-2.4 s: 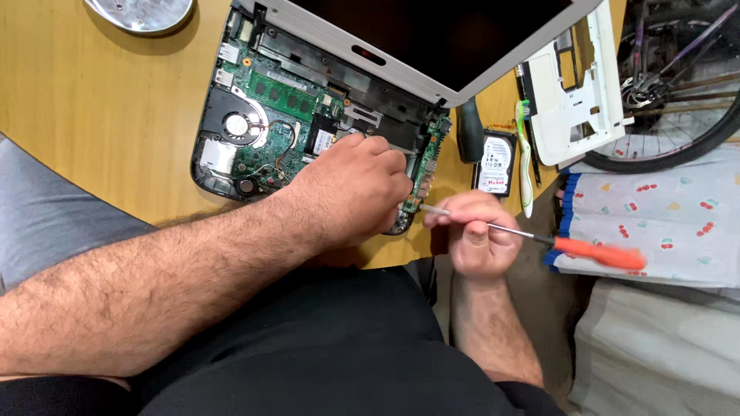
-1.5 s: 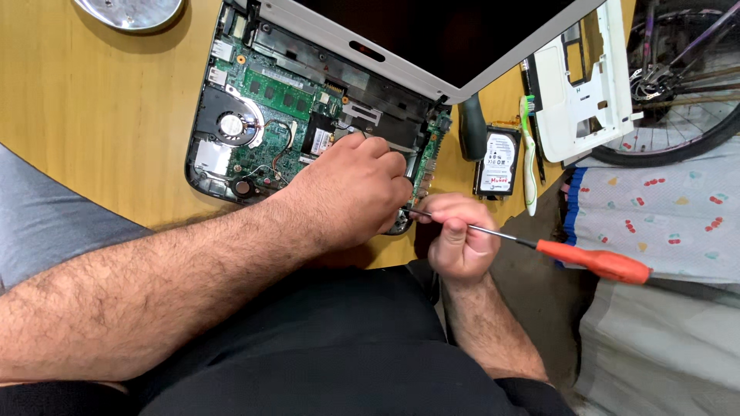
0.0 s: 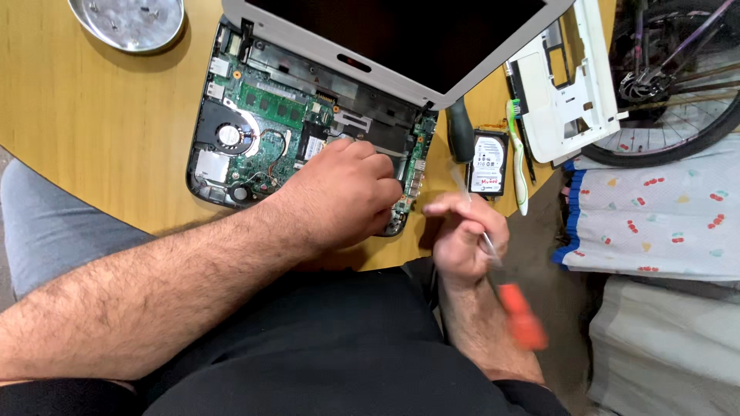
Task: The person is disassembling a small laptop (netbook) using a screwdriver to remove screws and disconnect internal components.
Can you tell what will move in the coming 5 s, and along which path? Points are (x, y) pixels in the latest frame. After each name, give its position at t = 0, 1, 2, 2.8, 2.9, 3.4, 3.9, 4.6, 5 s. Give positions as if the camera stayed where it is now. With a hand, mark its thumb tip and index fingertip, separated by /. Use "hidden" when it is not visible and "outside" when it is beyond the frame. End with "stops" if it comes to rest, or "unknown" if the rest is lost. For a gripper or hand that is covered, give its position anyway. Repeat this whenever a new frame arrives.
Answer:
orange-handled screwdriver: (504, 283) (406, 241) (465, 290) (515, 282) (528, 284) (534, 225) (467, 200) (471, 165) (471, 165)
green L-shaped port circuit board: (416, 169) (420, 163) (380, 159) (343, 152) (344, 150) (344, 147) (348, 145) (395, 159) (419, 163)
left hand: (387, 207)/(384, 196) (368, 208)/(373, 201) (369, 203)/(368, 157) (336, 207)/(343, 165) (338, 207)/(343, 162) (335, 204)/(339, 161) (349, 200)/(348, 150) (360, 220)/(403, 174) (348, 196)/(380, 161)
right hand: (479, 230)/(454, 209) (405, 202)/(440, 216) (419, 247)/(414, 227) (474, 251)/(441, 210) (494, 260)/(453, 206) (500, 239)/(490, 236) (452, 235)/(450, 206) (416, 236)/(444, 173) (402, 198)/(435, 136)

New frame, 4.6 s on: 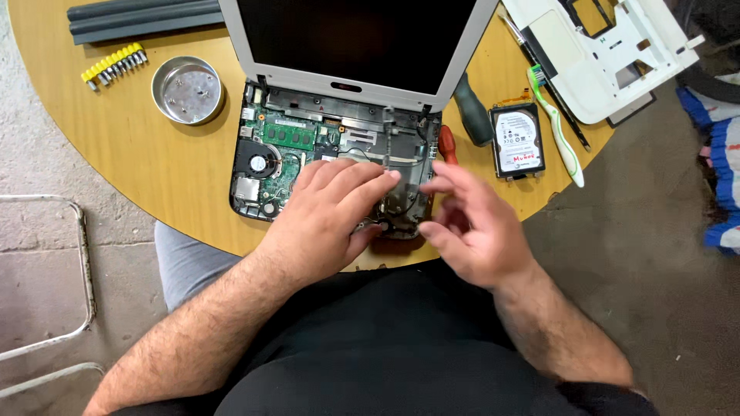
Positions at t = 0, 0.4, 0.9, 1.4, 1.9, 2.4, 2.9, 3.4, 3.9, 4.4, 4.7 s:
green L-shaped port circuit board: (388, 164) (419, 162) (417, 159) (419, 161) (413, 164) (419, 162) (420, 157) (418, 160) (417, 162) (416, 159) (405, 161)
left hand: (375, 227)/(394, 175) (362, 207)/(375, 169) (370, 209)/(358, 199) (338, 203)/(335, 170) (311, 206)/(306, 205) (316, 202)/(318, 200) (328, 209)/(329, 207) (355, 214)/(342, 199) (393, 216)/(345, 198) (371, 196)/(362, 202) (367, 200)/(359, 202)
right hand: (421, 230)/(438, 165) (415, 199)/(432, 133) (420, 195)/(433, 130) (420, 196)/(431, 131) (416, 199)/(425, 133) (419, 201)/(434, 131) (415, 208)/(411, 171) (401, 212)/(405, 177) (400, 214)/(401, 186) (405, 210)/(404, 187) (409, 201)/(403, 187)

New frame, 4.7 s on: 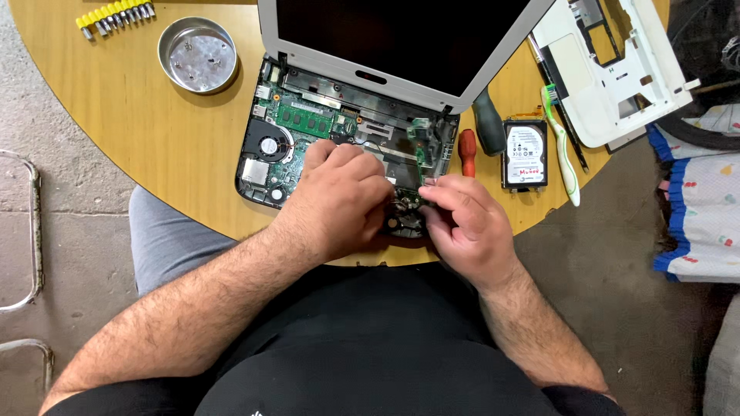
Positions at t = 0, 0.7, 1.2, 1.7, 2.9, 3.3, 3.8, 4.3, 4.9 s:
green L-shaped port circuit board: (425, 162) (422, 160) (424, 158) (422, 155) (417, 158) (410, 159) (412, 160) (411, 157) (421, 164)
left hand: (382, 196)/(374, 198) (402, 199)/(380, 198) (400, 197)/(386, 194) (410, 199)/(402, 201) (399, 204)/(392, 201) (405, 199)/(396, 201) (402, 200)/(396, 202) (384, 205)/(399, 187) (397, 206)/(393, 195)
right hand: (423, 202)/(421, 188) (419, 200)/(414, 184) (422, 207)/(421, 184) (417, 205)/(420, 183) (415, 210)/(416, 183) (412, 211)/(413, 185) (414, 212)/(414, 185) (421, 203)/(422, 179) (481, 228)/(497, 175)

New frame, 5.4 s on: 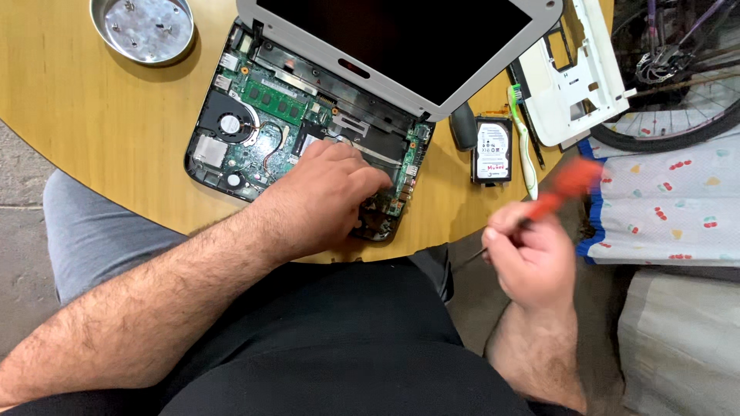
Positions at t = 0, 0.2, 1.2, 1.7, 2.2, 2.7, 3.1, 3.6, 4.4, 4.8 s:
orange-handled screwdriver: (530, 217) (533, 239) (500, 287) (454, 277) (463, 272) (485, 261) (489, 253) (493, 259) (505, 268) (495, 269)
left hand: (360, 203)/(376, 186) (364, 202)/(377, 185) (359, 189)/(380, 203) (358, 191)/(370, 189) (358, 187)/(372, 189) (362, 185)/(364, 198) (367, 182)/(365, 196) (367, 187)/(366, 197) (373, 190)/(374, 197) (375, 197)/(375, 195)
right hand: (488, 231)/(501, 235) (499, 241)/(476, 237) (484, 292)/(450, 229) (417, 245)/(399, 228) (396, 231)/(409, 233) (402, 226)/(416, 231) (403, 223)/(416, 230) (398, 220)/(409, 232) (407, 226)/(423, 240) (408, 222)/(424, 237)

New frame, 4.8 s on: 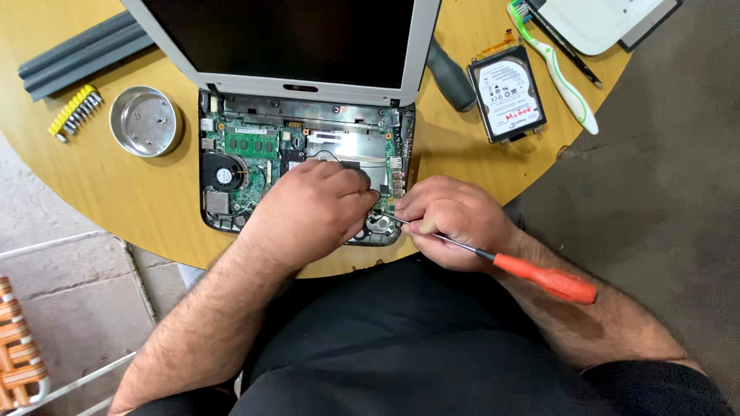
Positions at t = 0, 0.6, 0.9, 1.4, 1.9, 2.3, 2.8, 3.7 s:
orange-handled screwdriver: (491, 258) (490, 255) (488, 259) (492, 265) (528, 257) (531, 269) (467, 295) (531, 291)
green L-shaped port circuit board: (395, 168) (393, 172) (393, 171) (399, 174) (401, 171) (399, 173) (362, 171) (296, 169)
left hand: (367, 203)/(370, 199) (370, 206)/(367, 205) (369, 206)/(366, 204) (372, 209)/(372, 204) (374, 222)/(379, 208) (383, 230)/(385, 206) (362, 218)/(357, 144) (319, 217)/(309, 202)
right hand: (401, 221)/(420, 233) (403, 223)/(424, 233) (402, 224)/(421, 236) (406, 224)/(426, 238) (418, 232)/(439, 240) (434, 225)/(447, 224) (397, 262)/(391, 243) (485, 274)/(443, 227)

